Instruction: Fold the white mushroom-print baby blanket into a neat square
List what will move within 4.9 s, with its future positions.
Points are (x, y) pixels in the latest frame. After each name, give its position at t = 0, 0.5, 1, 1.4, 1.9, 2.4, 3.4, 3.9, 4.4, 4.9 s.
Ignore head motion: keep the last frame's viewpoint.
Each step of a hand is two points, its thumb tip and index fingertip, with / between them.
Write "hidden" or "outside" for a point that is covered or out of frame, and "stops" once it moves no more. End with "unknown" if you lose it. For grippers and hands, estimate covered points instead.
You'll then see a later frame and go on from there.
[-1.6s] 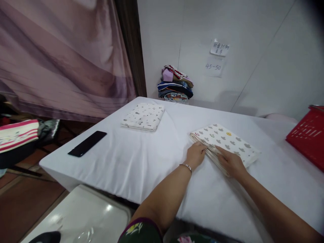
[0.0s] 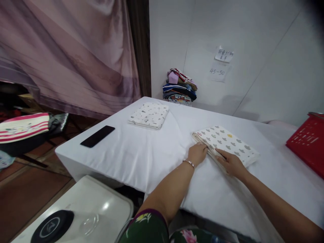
white mushroom-print baby blanket: (227, 145) (227, 146) (228, 146) (229, 145) (228, 144) (227, 144) (224, 145) (222, 145) (209, 140) (210, 139)
left hand: (207, 149)/(208, 149) (200, 144)/(203, 145) (195, 138)/(196, 139) (197, 139)/(199, 140) (201, 138)/(202, 141) (196, 131)/(197, 135) (199, 131)/(193, 129) (201, 134)/(196, 128) (193, 124)/(190, 118) (212, 153)/(213, 154)
right hand: (218, 156)/(215, 150) (212, 154)/(208, 146) (212, 154)/(209, 146) (212, 153)/(209, 145) (210, 147)/(207, 140) (207, 151)/(204, 141) (246, 164)/(243, 155) (246, 147)/(245, 143) (231, 154)/(231, 146) (228, 157)/(223, 155)

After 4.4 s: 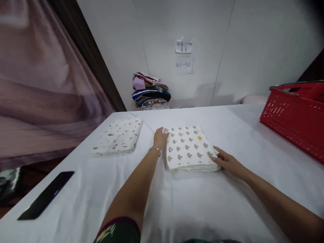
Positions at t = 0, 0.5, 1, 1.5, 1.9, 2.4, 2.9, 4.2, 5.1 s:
left hand: (169, 133)/(165, 128) (192, 166)/(194, 166) (191, 165)/(193, 166) (189, 162)/(190, 166) (189, 163)/(190, 166) (191, 165)/(192, 166) (194, 167)/(196, 166) stops
right hand: (213, 157)/(213, 146) (209, 165)/(205, 161) (211, 164)/(206, 163) (210, 165)/(206, 162) (211, 163)/(207, 162) (211, 163)/(208, 163) (211, 163)/(206, 162) (209, 165)/(203, 162) (207, 169)/(202, 162)

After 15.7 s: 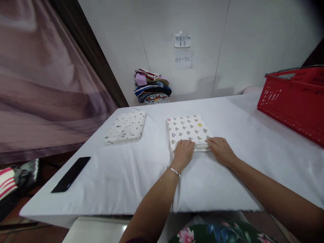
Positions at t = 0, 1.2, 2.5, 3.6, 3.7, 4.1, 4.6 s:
white mushroom-print baby blanket: (189, 132) (189, 131) (188, 132) (190, 126) (190, 125) (187, 129) (188, 125)
left hand: (193, 148)/(195, 146) (196, 149)/(195, 146) (187, 149)/(191, 144) (170, 107)/(177, 101) (169, 100)/(175, 95) (168, 91)/(171, 90) (169, 104)/(174, 98)
right hand: (211, 146)/(204, 142) (209, 148)/(205, 143) (210, 147)/(203, 144) (201, 102)/(202, 101) (199, 95)/(200, 93) (187, 88)/(187, 88) (194, 97)/(195, 100)

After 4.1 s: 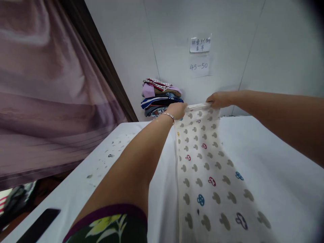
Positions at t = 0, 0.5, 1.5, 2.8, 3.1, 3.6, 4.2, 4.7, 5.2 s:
white mushroom-print baby blanket: (210, 175) (221, 196) (217, 200) (219, 203) (218, 199) (216, 196) (216, 198) (216, 201) (214, 194)
left hand: (182, 112)/(185, 109) (183, 141)/(192, 131) outside/(209, 235) outside outside outside outside outside (218, 242)/(217, 232)
right hand: (209, 106)/(208, 106) (229, 133)/(231, 137) outside/(253, 233) outside outside/(240, 241) outside/(243, 242) outside (224, 196)/(219, 174) (219, 184)/(220, 167)

